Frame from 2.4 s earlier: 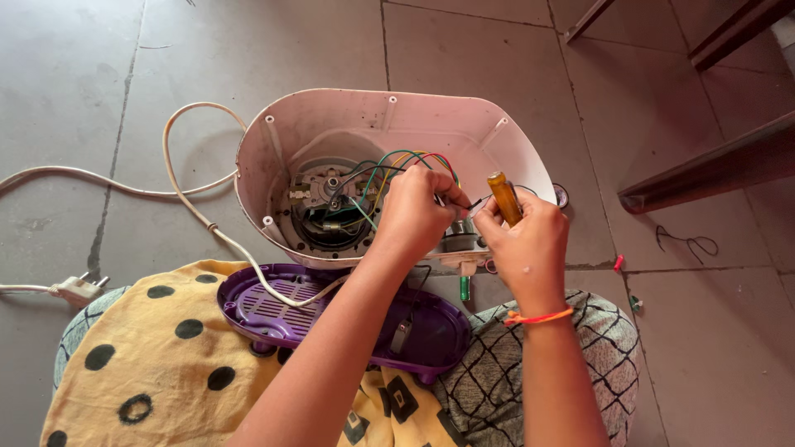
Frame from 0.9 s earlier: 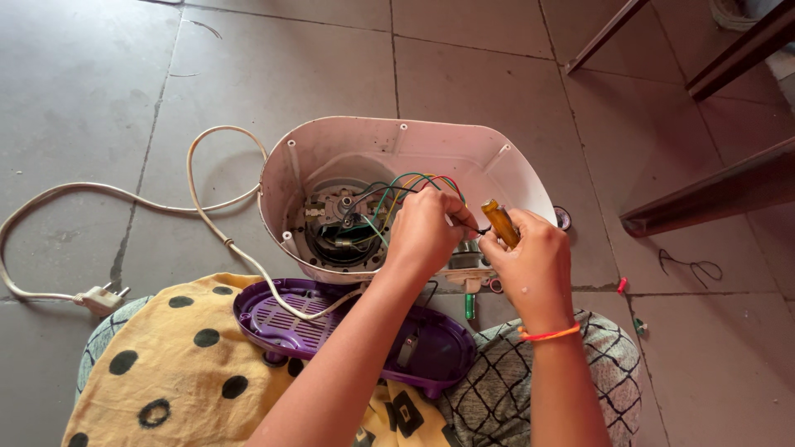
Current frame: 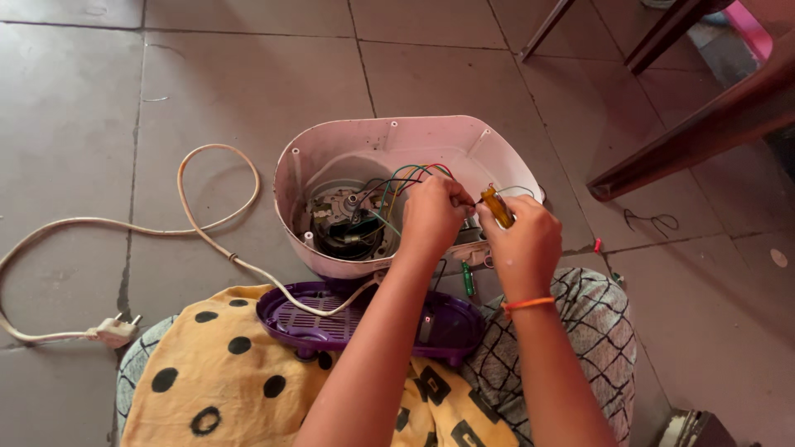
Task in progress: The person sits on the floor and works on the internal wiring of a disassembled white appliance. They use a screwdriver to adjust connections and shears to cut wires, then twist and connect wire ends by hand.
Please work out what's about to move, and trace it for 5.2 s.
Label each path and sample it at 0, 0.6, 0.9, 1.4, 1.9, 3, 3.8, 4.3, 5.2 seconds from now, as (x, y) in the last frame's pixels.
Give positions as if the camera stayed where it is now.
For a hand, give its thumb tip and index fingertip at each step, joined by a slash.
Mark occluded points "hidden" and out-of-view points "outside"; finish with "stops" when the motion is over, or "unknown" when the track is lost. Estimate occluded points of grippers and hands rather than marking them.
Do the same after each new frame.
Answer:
yellow-handled screwdriver: (498, 209) (499, 199) (493, 194) (528, 198) (517, 197) (508, 200) (493, 192) (552, 187) (474, 221)
thin dark wire: (519, 189) (507, 184) (506, 186) (504, 189) hidden (535, 193) (516, 191) (503, 190) (461, 202)
scrap of black tape: hidden hidden hidden (487, 199) (490, 202) (486, 203) (477, 205) (471, 206) (437, 207)
left hand: (471, 210)/(469, 202) (471, 206)/(473, 204) (465, 205)/(470, 201) (479, 202)/(482, 195) (483, 200)/(482, 199) (478, 198)/(474, 198) (469, 199)/(468, 199) (452, 188)/(458, 192) (437, 214)/(449, 201)
right hand: (481, 206)/(499, 202) (488, 200)/(499, 194) (487, 197)/(502, 199) (502, 198)/(512, 198) (499, 198)/(515, 199) (495, 202)/(513, 206) (484, 200)/(499, 203) (524, 188)/(525, 187) (454, 229)/(463, 230)

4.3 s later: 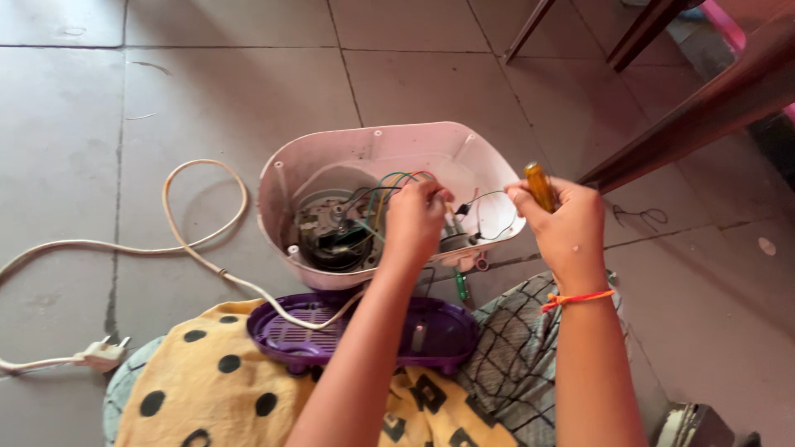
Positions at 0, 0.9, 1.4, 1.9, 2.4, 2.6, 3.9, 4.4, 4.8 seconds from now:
yellow-handled screwdriver: (540, 187) (465, 225) (472, 212) (442, 209) (455, 200) (454, 200) (507, 196) (432, 215) (408, 217)
thin dark wire: (492, 192) (451, 206) (429, 214) (428, 218) (427, 224) (425, 224) (462, 212) hidden hidden
scrap of black tape: (462, 210) (428, 212) (408, 214) (403, 216) (399, 218) (396, 221) hidden (385, 227) hidden
left hand: (442, 192)/(449, 196) (428, 219)/(439, 206) (397, 219)/(416, 220) (391, 208)/(390, 206) (384, 213)/(388, 211) (381, 215)/(383, 218) (373, 241)/(374, 226) (369, 229)/(377, 223) (388, 225)/(395, 233)
right hand: (513, 189)/(514, 189) (446, 234)/(455, 234) (451, 216)/(460, 207) (423, 206)/(432, 197) (434, 206)/(440, 199) (432, 203)/(438, 197) (477, 195)/(481, 191) (418, 228)/(427, 213) (400, 234)/(415, 216)

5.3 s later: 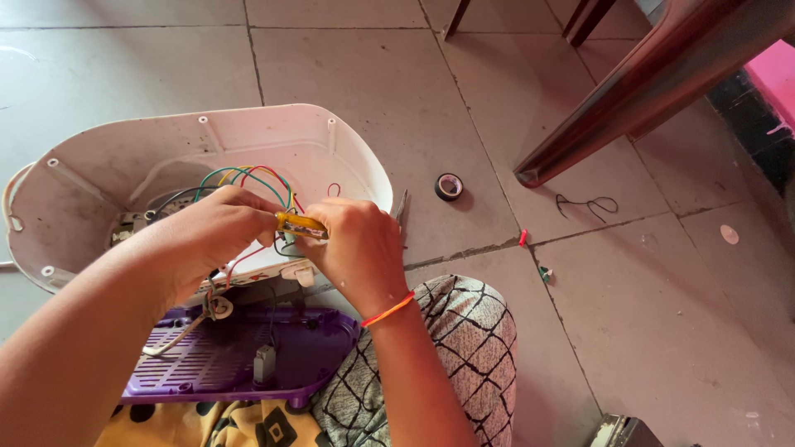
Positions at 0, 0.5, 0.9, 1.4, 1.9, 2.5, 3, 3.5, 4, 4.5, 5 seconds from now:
yellow-handled screwdriver: (302, 226) (335, 212) (311, 219) (302, 216) (337, 207) (343, 202) (357, 197) (346, 205) (338, 200) (346, 194) (367, 182)
thin green wire: hidden hidden hidden hidden hidden (173, 233) (173, 237) (172, 241) (191, 249) stops
scrap of black tape: hidden hidden hidden hidden (314, 217) (316, 215) (325, 210) (320, 213) (323, 212) (329, 209) (351, 183)
left hand: (283, 226)/(293, 230) (267, 228)/(271, 235) (277, 237)/(286, 222) (282, 225)/(282, 232) (283, 223)/(299, 196) (293, 210)/(300, 200) (276, 219)/(283, 208) (303, 294)/(301, 288) (329, 232)/(310, 216) (323, 230)/(312, 218) (318, 233)/(310, 221)
right hand: (300, 234)/(311, 229) (318, 224)/(330, 209) (302, 232)/(318, 219) (299, 225)/(318, 222) (329, 217)/(337, 203) (331, 209)/(344, 204) (341, 201)/(353, 197) (326, 211)/(342, 197) (338, 207)/(341, 191) (348, 207)/(351, 195) (383, 201)/(382, 178)

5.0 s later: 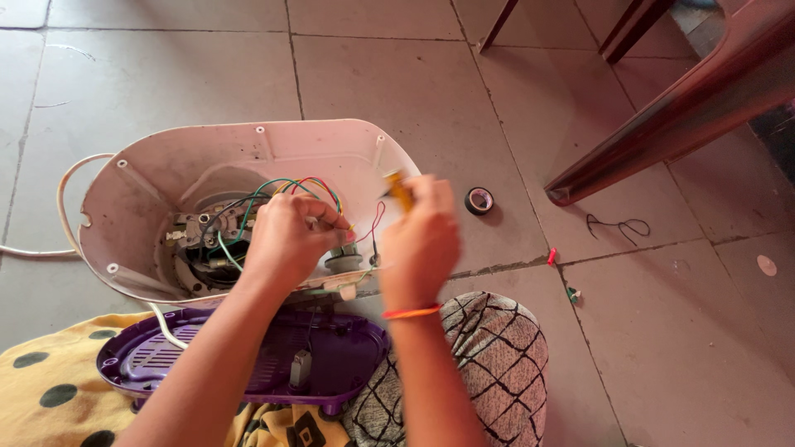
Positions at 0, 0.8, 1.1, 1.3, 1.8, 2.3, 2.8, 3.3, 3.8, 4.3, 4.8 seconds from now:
yellow-handled screwdriver: (400, 192) (457, 194) (439, 237) (457, 214) (490, 204) (497, 210) (506, 204) (556, 162) (402, 305) (510, 221) (471, 211)
thin dark wire: hidden hidden hidden hidden hidden hidden hidden hidden (360, 306) (436, 247) (418, 259)
thin green wire: (230, 255) (211, 256) (224, 261) (233, 261) (237, 261) (238, 259) (239, 262) (261, 260) (274, 268) (275, 264) (264, 240)
scrap of black tape: (386, 194) hidden hidden hidden (477, 223) (479, 224) (490, 224) (492, 214) stops
left hand: (347, 239)/(340, 226) (328, 244)/(329, 234) (341, 244)/(338, 234) (348, 245)/(345, 234) (353, 245)/(348, 236) (353, 243)/(347, 235) (354, 242)/(348, 233) (371, 235)/(364, 230) (251, 233)/(234, 238) (244, 263)/(246, 252) (369, 197)/(373, 191)
right hand: (414, 212)/(415, 189) (462, 202)/(466, 195) (442, 252)/(449, 237) (455, 231)/(469, 215) (472, 208)/(475, 217) (477, 219)/(482, 222) (485, 213)/(487, 219) (572, 131)/(530, 140) (362, 312)/(358, 278) (456, 214)/(460, 209) (425, 212)/(427, 205)

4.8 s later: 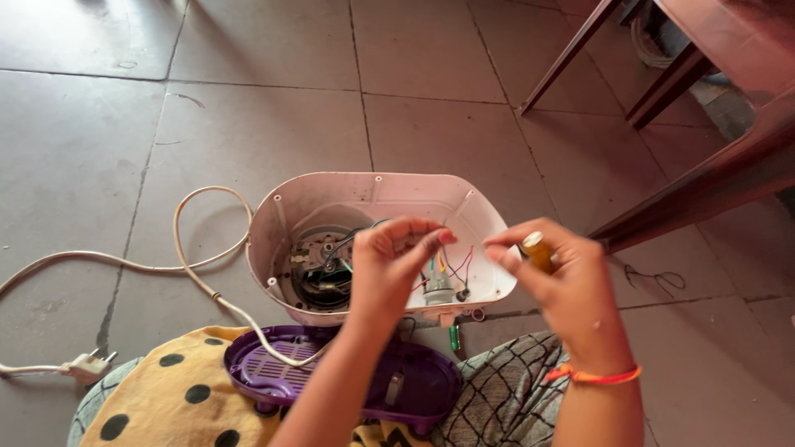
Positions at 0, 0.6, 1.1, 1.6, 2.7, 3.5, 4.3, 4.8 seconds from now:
yellow-handled screwdriver: (538, 253) (503, 249) (563, 260) (542, 234) (457, 243) (454, 256) (482, 251) (454, 262)
thin dark wire: (487, 293) (461, 273) hidden hidden hidden hidden hidden hidden
thin green wire: (347, 267) (337, 273) (327, 269) stops
left hand: (443, 235)/(443, 230) (439, 255)/(441, 251) (422, 251)/(423, 248) (415, 248)/(418, 235) (413, 243)/(419, 231) (420, 252)/(422, 238) stops
right hand: (495, 251)/(496, 245) (457, 243)/(461, 236) (576, 231)/(541, 217) (570, 226)/(546, 224) (451, 245)/(452, 233) (433, 237)/(446, 254) (477, 237)/(476, 252) (428, 244)/(447, 259)

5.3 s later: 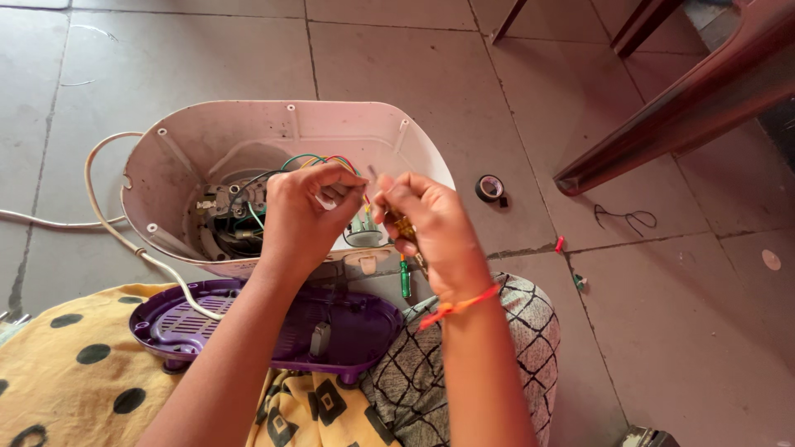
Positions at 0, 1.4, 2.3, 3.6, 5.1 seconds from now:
yellow-handled screwdriver: (404, 226) (419, 214) (403, 205) (390, 195) (430, 201)
right hand: (391, 182)/(388, 202) (407, 176)/(407, 195) (379, 185)/(386, 165) (373, 193)/(366, 186) (386, 199)/(393, 198)

